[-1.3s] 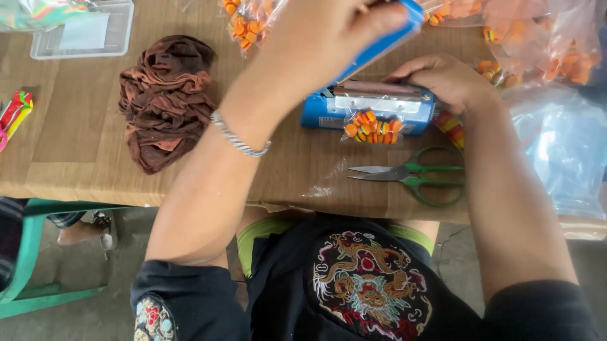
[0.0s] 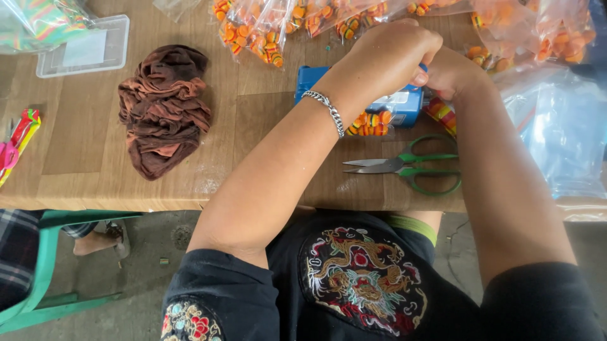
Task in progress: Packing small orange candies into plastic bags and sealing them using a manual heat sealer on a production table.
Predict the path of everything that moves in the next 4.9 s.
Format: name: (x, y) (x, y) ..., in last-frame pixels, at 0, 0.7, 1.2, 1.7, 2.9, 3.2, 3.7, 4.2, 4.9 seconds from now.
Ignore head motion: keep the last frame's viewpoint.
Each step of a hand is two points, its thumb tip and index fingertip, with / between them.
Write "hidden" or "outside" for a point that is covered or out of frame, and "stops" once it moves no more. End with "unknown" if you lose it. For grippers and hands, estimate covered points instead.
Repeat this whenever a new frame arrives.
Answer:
blue heat sealer: (375, 98) (374, 96) (378, 101) (352, 98) (342, 102) stops
small clear bag of orange candies: (487, 59) (487, 59) (487, 59) (487, 59) (487, 59) (487, 59) (498, 79) (411, 237) (423, 248)
left hand: (410, 75)/(415, 65) (412, 77)/(415, 66) (416, 80)/(413, 68) (351, 19)/outside (283, 131)/(286, 123) (288, 131)/(290, 128) (282, 130)/(289, 125) (334, 125)/(336, 104) (372, 71)/(345, 68)
right hand: (422, 131)/(419, 129) (425, 137)/(422, 136) (397, 62)/(399, 69) (397, 65)/(383, 60) (525, 62)/(525, 32) (511, 113)/(508, 83) (561, 61)/(539, 56) (473, 240)/(453, 230) (463, 263)/(450, 259)

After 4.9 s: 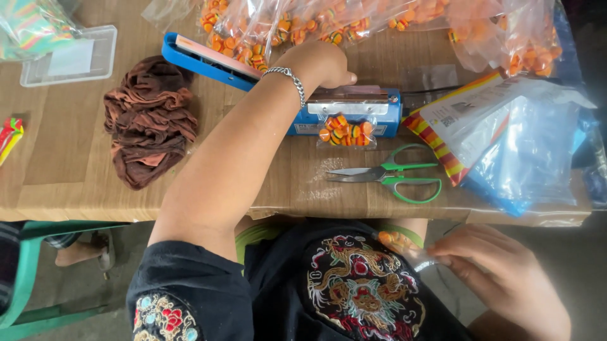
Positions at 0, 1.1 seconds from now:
clear plastic offcut strip: (355, 88) (358, 72)
left hand: (356, 76)/(331, 73) (334, 50)/(324, 63)

